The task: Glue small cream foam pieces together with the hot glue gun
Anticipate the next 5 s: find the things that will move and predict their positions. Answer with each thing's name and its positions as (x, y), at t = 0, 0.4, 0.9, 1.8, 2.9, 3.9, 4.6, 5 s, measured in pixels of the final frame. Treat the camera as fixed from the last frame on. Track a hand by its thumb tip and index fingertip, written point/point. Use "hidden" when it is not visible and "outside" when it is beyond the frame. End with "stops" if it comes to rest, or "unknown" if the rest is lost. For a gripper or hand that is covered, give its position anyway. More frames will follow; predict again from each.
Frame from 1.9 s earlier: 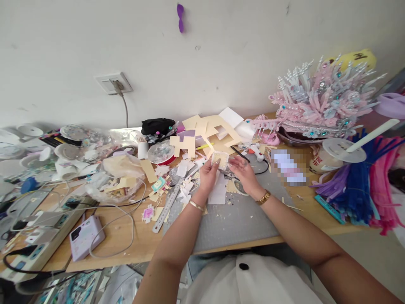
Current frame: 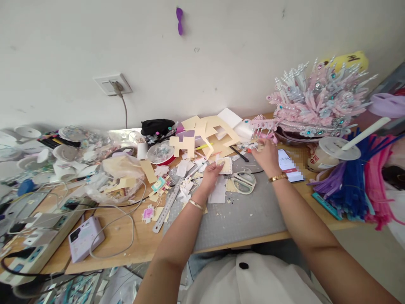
small cream foam piece: (225, 165) (225, 166) (223, 164) (244, 191) (220, 167) stops
white hot glue gun: (256, 147) (253, 146) (265, 144) hidden (251, 150) (236, 160) stops
left hand: (225, 164)/(226, 166) (225, 164)/(226, 168) (223, 163)/(225, 167) (247, 191)/(243, 195) (221, 163)/(223, 169) (219, 165)/(221, 172) (219, 165)/(221, 168) (219, 166)/(221, 169)
right hand: (251, 149)/(254, 142) (248, 152)/(252, 147) (261, 157)/(264, 155) unknown

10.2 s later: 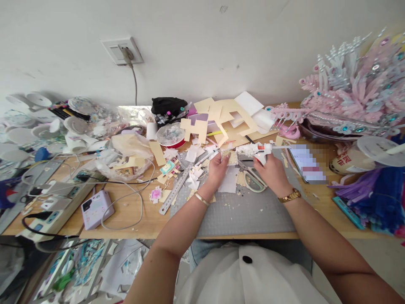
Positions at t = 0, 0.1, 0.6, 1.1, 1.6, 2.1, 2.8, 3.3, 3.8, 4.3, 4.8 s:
small cream foam piece: (232, 157) (232, 157) (231, 157) (231, 156) (231, 157) (230, 156) (229, 156) (227, 154) (226, 153) (234, 159) (241, 165)
white hot glue gun: (256, 149) (256, 150) (257, 149) (258, 148) (258, 149) (259, 149) (259, 149) (273, 144) (268, 145) (268, 149) (269, 150)
left hand: (230, 153)/(230, 158) (230, 153)/(231, 158) (230, 153)/(231, 156) (229, 153)/(230, 157) (229, 153)/(229, 157) (228, 153)/(228, 157) (227, 152)/(228, 156) (226, 152)/(228, 152) (224, 151)/(225, 152) (235, 157)/(236, 157) (244, 164)/(242, 162)
right hand: (256, 160)/(257, 154) (256, 160)/(257, 154) (256, 160)/(258, 154) (256, 159)/(262, 154) (257, 159)/(259, 153) (257, 159)/(259, 153) (258, 158)/(261, 153) (262, 154)/(272, 148) (260, 154)/(271, 146) (261, 149)/(263, 145) (253, 160)/(251, 161)

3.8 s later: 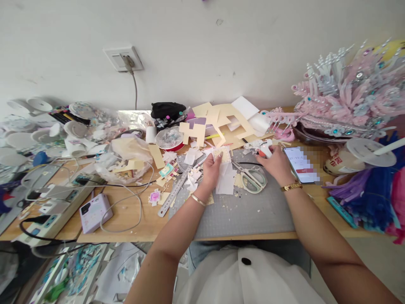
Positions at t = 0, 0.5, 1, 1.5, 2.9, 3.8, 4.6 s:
small cream foam piece: (223, 155) (231, 161) (238, 167) stops
left hand: (221, 154)/(223, 155) (232, 159)/(233, 159) (240, 166)/(239, 164) stops
right hand: (256, 156)/(266, 149) (256, 151)/(258, 148) (249, 161)/(247, 163) (248, 163)/(247, 164) (246, 166)/(246, 164) (247, 163)/(248, 165) (245, 166)/(246, 165)

